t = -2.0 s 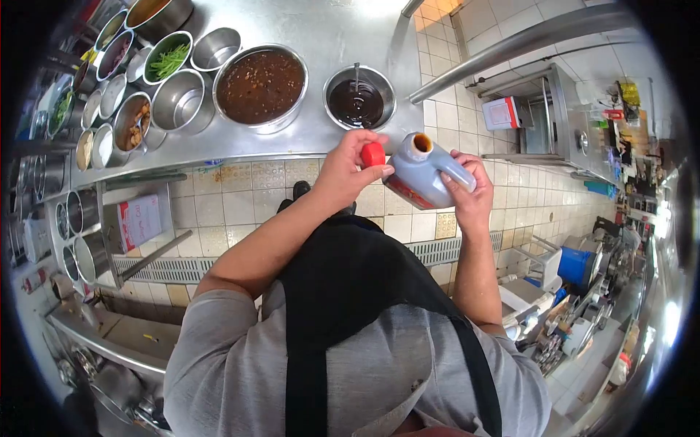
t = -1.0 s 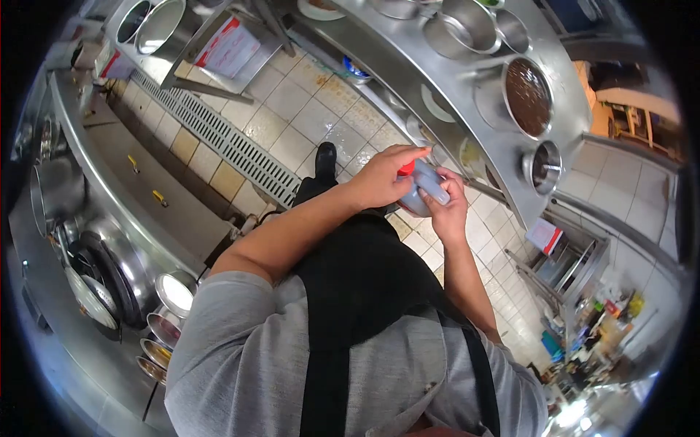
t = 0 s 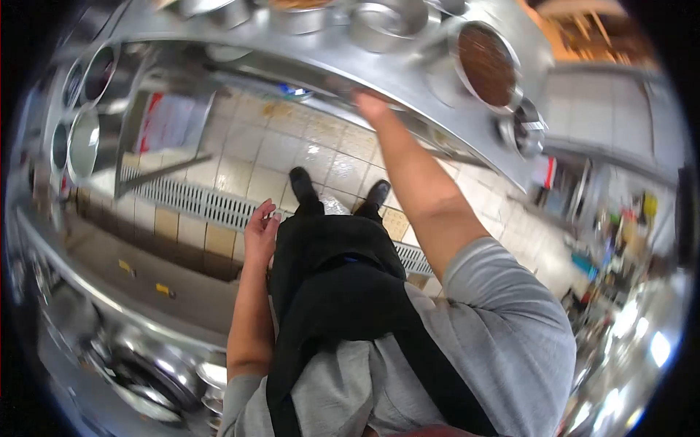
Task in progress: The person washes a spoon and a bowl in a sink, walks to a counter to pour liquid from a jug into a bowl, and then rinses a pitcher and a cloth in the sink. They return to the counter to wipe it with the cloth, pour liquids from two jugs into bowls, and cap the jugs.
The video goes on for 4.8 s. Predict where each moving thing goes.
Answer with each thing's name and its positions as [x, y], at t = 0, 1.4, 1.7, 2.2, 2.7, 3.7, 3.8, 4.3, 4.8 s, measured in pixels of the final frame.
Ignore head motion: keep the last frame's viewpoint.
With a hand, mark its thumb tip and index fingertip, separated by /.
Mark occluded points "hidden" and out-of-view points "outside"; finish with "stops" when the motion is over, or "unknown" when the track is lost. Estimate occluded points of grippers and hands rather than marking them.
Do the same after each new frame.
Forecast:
steel bowl of dark sauce with spoon: [524, 129] [492, 134] [547, 194] [565, 254] [576, 273] [588, 280] [591, 282] [592, 281] [597, 285]
left hand: [279, 216]/[273, 202] [469, 123]/[467, 123] [541, 187]/[542, 182] [564, 248]/[565, 243] [576, 265]/[578, 263] [588, 275]/[588, 273] [590, 277]/[591, 276] [591, 277]/[592, 275] [597, 281]/[597, 279]
right hand: [352, 94]/[355, 88] [517, 295]/[515, 294] [481, 309]/[477, 308] [544, 314]/[542, 313] [486, 318]/[483, 319] [544, 312]/[542, 312] [541, 313]/[539, 313] [567, 310]/[566, 310] [557, 306]/[554, 306]

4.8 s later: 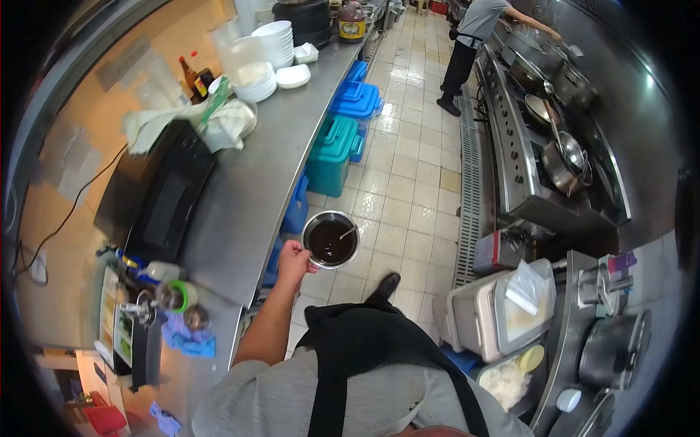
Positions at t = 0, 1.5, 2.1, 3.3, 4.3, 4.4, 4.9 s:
steel bowl of dark sauce with spoon: [330, 239] [403, 33] [391, 7] outside hidden hidden hidden
left hand: [309, 252]/[302, 247] [394, 40]/[391, 40] [386, 13]/[384, 13] [382, 2]/[381, 3] [412, 6]/[412, 6] [423, 3]/[422, 4] [449, 13]/[449, 14]
right hand: [432, 373]/[435, 374] [471, 101]/[470, 102] [451, 84]/[452, 87] [431, 43]/[434, 47] [450, 36]/[451, 39] [450, 37]/[450, 39] [473, 31]/[474, 34]

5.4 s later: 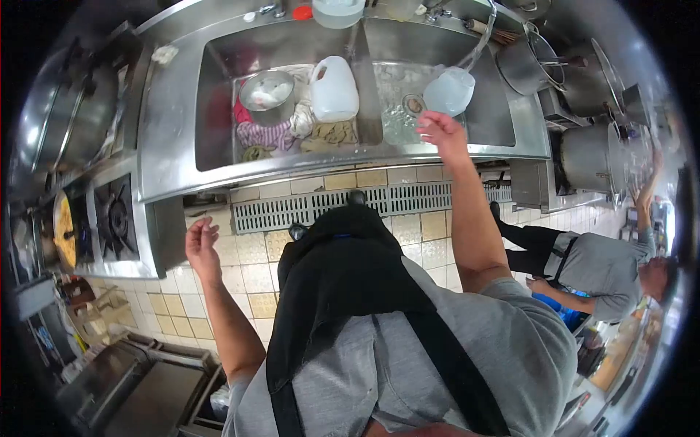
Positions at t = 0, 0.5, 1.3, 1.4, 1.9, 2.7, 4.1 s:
white plastic cut-top pitcher: [334, 90] [334, 90] [339, 85] [341, 90] [329, 104] [412, 8] [402, 114]
left hand: [206, 226]/[207, 221] [218, 149]/[219, 146] [188, 105]/[187, 108] [189, 105]/[187, 108] [314, 110]/[303, 99] [404, 12]/[403, 14] [419, 75]/[418, 84]
right hand: [426, 122]/[423, 115] [394, 54]/[391, 52] [309, 86]/[322, 77] [314, 90]/[327, 80] [317, 106]/[321, 100] [485, 0]/[481, 2] [420, 92]/[424, 91]

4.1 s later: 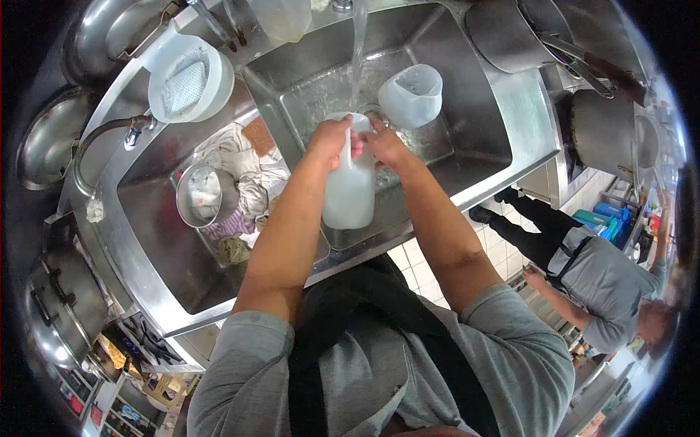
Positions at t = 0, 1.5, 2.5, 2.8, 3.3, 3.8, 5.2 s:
white plastic cut-top pitcher: [349, 177] [372, 147] [330, 140] stops
steel bowl with white contents: [205, 196] [205, 196] [237, 202] [271, 196] [227, 222] stops
pink cloth: [179, 185] [179, 185] [179, 185] [179, 185] [194, 193] [168, 201] [171, 170]
left hand: [352, 117]/[356, 129] [219, 220]/[223, 212] [227, 221]/[227, 219] [217, 201]/[214, 194] [210, 198]/[210, 193] [131, 141]/[126, 131] [175, 178]/[172, 171]
right hand: [363, 138]/[371, 121] [382, 146]/[390, 135] [262, 198]/[264, 175] [288, 186]/[295, 164] [219, 205]/[216, 189] [171, 187]/[171, 179] [169, 153]/[173, 152]

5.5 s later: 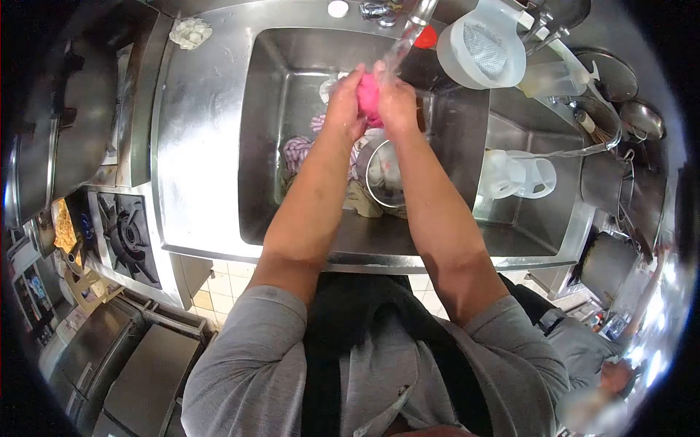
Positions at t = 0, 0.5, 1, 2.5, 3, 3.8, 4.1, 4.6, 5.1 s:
pink cloth: [370, 96] [370, 94] [379, 74] [376, 85] [361, 101] [369, 91] [380, 91] [375, 84] [369, 72]
left hand: [359, 69]/[371, 69] [389, 81]/[385, 72] [385, 62]/[376, 59] [367, 99]/[368, 88] [353, 60]/[360, 59] [362, 82]/[363, 71] [383, 70]/[388, 68] [386, 95]/[374, 84] [386, 68]/[386, 68]
right hand: [374, 79]/[370, 83] [346, 112]/[350, 97] [373, 78]/[365, 79] [382, 68]/[382, 61] [362, 71]/[368, 69] [400, 66]/[391, 69] [367, 93]/[382, 79] [355, 117]/[356, 104] [352, 107]/[356, 98]

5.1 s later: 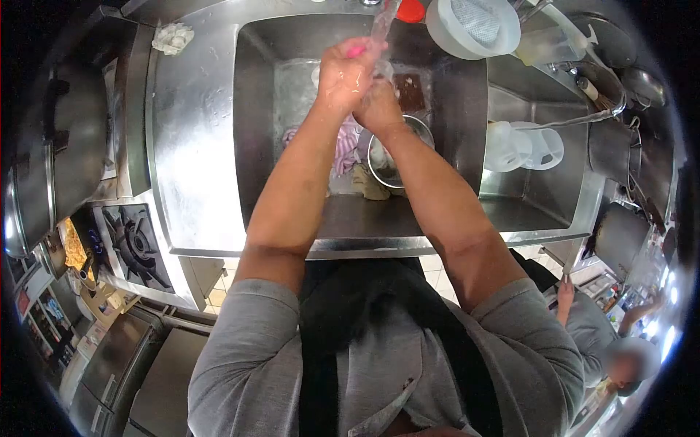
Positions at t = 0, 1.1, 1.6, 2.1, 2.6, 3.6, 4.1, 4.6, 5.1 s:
pink cloth: [357, 51] [360, 74] [379, 95] [314, 161] [323, 183] [415, 406] [456, 403] [478, 401] [527, 376]
left hand: [373, 45]/[374, 46] outside [366, 24]/[346, 5] [318, 144]/[324, 138] [339, 171]/[338, 176] [406, 407]/[414, 402] [449, 407]/[453, 401] [481, 400]/[480, 398] [536, 373]/[536, 372]
right hand: [344, 90]/[348, 80] [354, 65]/[344, 67] [368, 95]/[362, 91] [319, 184]/[319, 172] [317, 206]/[325, 198] [417, 408]/[417, 406] [458, 405]/[457, 405] [482, 406]/[482, 405] [517, 388]/[518, 387]

